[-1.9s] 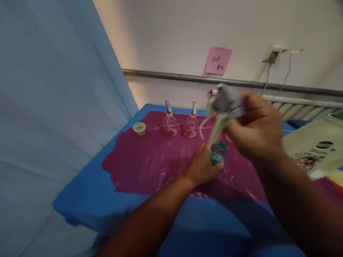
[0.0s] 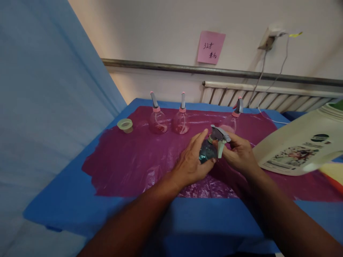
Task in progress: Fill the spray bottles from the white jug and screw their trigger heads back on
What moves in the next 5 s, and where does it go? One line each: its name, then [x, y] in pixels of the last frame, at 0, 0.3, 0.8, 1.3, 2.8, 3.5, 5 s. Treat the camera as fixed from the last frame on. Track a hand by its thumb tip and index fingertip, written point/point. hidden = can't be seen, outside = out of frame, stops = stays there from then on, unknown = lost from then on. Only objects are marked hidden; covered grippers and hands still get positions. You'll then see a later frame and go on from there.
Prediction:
grey and green trigger head: [219, 136] [216, 136] [213, 134] [213, 134] [213, 134] [213, 135] [214, 128]
left hand: [212, 159]/[207, 131] [210, 158]/[212, 132] [209, 156]/[211, 135] [209, 156]/[211, 134] [209, 156]/[212, 134] [209, 156]/[212, 136] [211, 162]/[208, 138]
right hand: [213, 144]/[211, 136] [212, 143]/[213, 136] [217, 139]/[223, 128] [213, 140]/[219, 120] [211, 142]/[220, 121] [210, 143]/[218, 122] [219, 136]/[221, 125]

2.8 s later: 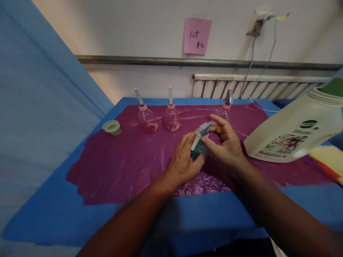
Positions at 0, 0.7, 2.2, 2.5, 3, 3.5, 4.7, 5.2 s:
teal spray bottle: [199, 148] [198, 149] [202, 150] [200, 152] [198, 121] [201, 121] [201, 118] [201, 118]
grey and green trigger head: [203, 131] [202, 131] [203, 125] [202, 124] [205, 96] stops
clear pink spray bottle: [171, 121] [171, 121] [171, 121] [171, 121] [171, 121] [171, 121] [195, 145] [198, 151]
grey and pink trigger head: [170, 96] [170, 96] [170, 96] [170, 96] [170, 96] [170, 96] [203, 119] [206, 129]
left hand: [201, 153]/[202, 131] [201, 153]/[202, 133] [204, 159]/[199, 135] [204, 159]/[199, 135] [199, 152]/[194, 133] [201, 154]/[200, 140] [196, 148]/[189, 132] [206, 154]/[202, 138]
right hand: [201, 139]/[209, 116] [200, 140]/[208, 117] [208, 133]/[210, 120] [201, 129]/[210, 130] [205, 98]/[211, 104] [202, 94]/[211, 99] [196, 134]/[200, 115] [199, 142]/[206, 121]

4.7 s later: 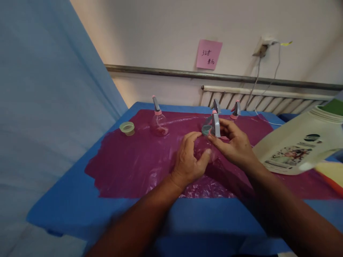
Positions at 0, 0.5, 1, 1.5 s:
grey and pink trigger head: [215, 125] [217, 134] stops
left hand: [207, 151]/[202, 135] [215, 158]/[212, 143] [215, 157]/[209, 139] [214, 158]/[199, 131]
right hand: [207, 138]/[212, 121] [209, 146]/[217, 127] [211, 147]/[219, 126] [213, 147]/[220, 125]

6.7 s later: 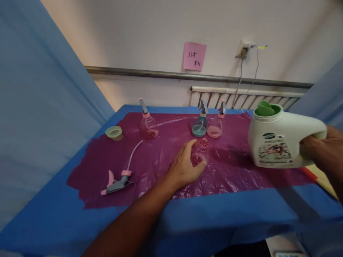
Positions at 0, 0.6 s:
white detergent jug with green spout: [280, 141] [263, 147]
right hand: [299, 134]/[298, 136] [280, 133]/[285, 131]

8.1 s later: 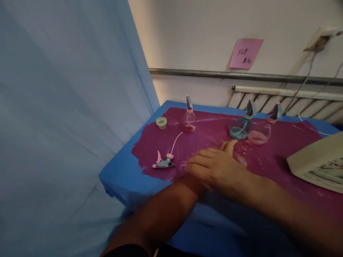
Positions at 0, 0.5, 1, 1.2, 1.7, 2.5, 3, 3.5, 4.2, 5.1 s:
grey and pink trigger head: [164, 163] [162, 164] [281, 81] outside [245, 130] [244, 131] [240, 132] stops

